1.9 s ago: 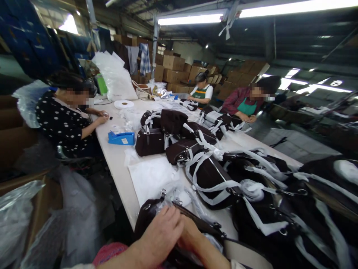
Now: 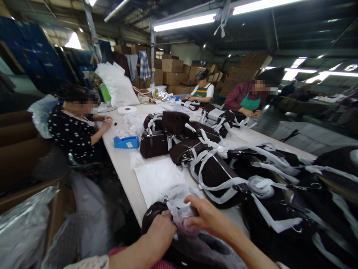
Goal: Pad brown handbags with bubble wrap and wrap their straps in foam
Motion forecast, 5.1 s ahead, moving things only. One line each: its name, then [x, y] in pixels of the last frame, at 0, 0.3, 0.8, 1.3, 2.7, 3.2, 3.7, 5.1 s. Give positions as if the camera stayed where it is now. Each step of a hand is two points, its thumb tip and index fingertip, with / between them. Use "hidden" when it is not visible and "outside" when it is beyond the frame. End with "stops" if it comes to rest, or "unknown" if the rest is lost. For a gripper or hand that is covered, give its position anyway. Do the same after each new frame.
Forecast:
brown handbag with foam-wrapped handles: [185, 241] [183, 241] [184, 240] [184, 238] [185, 238] [186, 240] [193, 246] [192, 239]
clear bubble wrap padding: [187, 224] [185, 235] [187, 237] [198, 240] [179, 229] [174, 228] [198, 233] hidden
right hand: [190, 221]/[185, 208] [193, 218]/[190, 215] [200, 237]/[195, 238] [229, 256]/[211, 219] outside [231, 253]/[226, 241] [211, 260]/[201, 241] outside/[235, 248]

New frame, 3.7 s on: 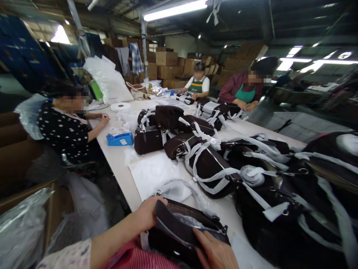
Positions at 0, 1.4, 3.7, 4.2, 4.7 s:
brown handbag with foam-wrapped handles: [185, 235] [181, 228] [169, 215] [167, 216] [157, 205]
right hand: [201, 246]/[192, 230] [235, 258]/[222, 233] unknown

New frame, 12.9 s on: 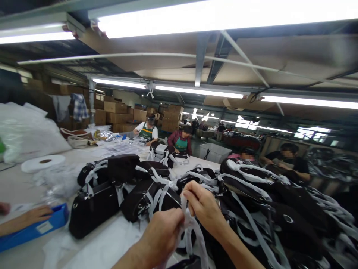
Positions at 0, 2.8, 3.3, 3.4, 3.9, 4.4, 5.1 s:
brown handbag with foam-wrapped handles: [185, 264] [141, 248] outside [138, 265] [138, 263] [142, 259] [145, 260]
left hand: [178, 223]/[183, 231] [126, 201]/[124, 178] [138, 173]/[133, 158] [136, 180]/[129, 167] [124, 256]/[120, 248] outside outside
right hand: [184, 189]/[185, 198] outside [156, 234]/[157, 256] [155, 239]/[156, 258] [163, 245]/[161, 264] [164, 235]/[168, 252] outside

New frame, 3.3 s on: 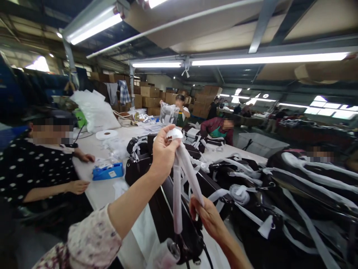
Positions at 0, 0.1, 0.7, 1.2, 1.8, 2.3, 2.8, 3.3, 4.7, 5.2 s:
brown handbag with foam-wrapped handles: [178, 213] [178, 211] [174, 213] [178, 212] [180, 213] [181, 211] [185, 210] [185, 208] [185, 210] [189, 209]
left hand: [180, 142]/[174, 129] [177, 149]/[170, 138] [167, 202]/[163, 197] [188, 258]/[187, 266] [198, 252]/[195, 263] [189, 250]/[192, 247] [205, 257]/[209, 248] [216, 248]/[212, 251] [222, 244]/[223, 256] [222, 241]/[222, 253]
right hand: [192, 196]/[192, 213] [191, 200]/[191, 214] [195, 208]/[193, 221] [197, 202]/[199, 215] [210, 253]/[199, 245] [214, 252]/[202, 245] [228, 267]/[217, 261] [232, 264]/[220, 259] [234, 253]/[226, 258] outside/[219, 267]

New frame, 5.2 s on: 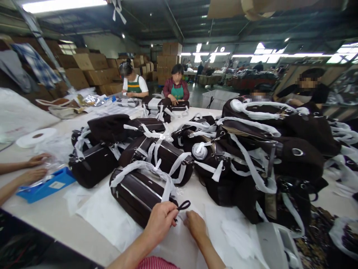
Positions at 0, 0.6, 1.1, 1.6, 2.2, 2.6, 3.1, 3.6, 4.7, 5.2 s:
small clear plastic sleeve: [183, 217] [201, 231] [203, 233] [199, 226] [195, 225] [193, 227] [184, 229] [184, 226] [179, 216] [179, 218]
left hand: [177, 210]/[177, 221] [180, 215]/[183, 222] [182, 220]/[182, 230] [181, 225]/[180, 232] [182, 224]/[181, 234] [180, 226]/[179, 234] [181, 227]/[178, 235] [168, 220]/[175, 217] [178, 217]/[176, 221] [177, 216]/[175, 219]
right hand: [189, 221]/[186, 220] [201, 225]/[197, 229] [203, 228]/[196, 223] [200, 227]/[198, 224] [198, 228]/[193, 223] [195, 229]/[193, 225] [187, 229]/[183, 227] [187, 226]/[186, 231] [181, 218]/[181, 223] [177, 217]/[180, 226]

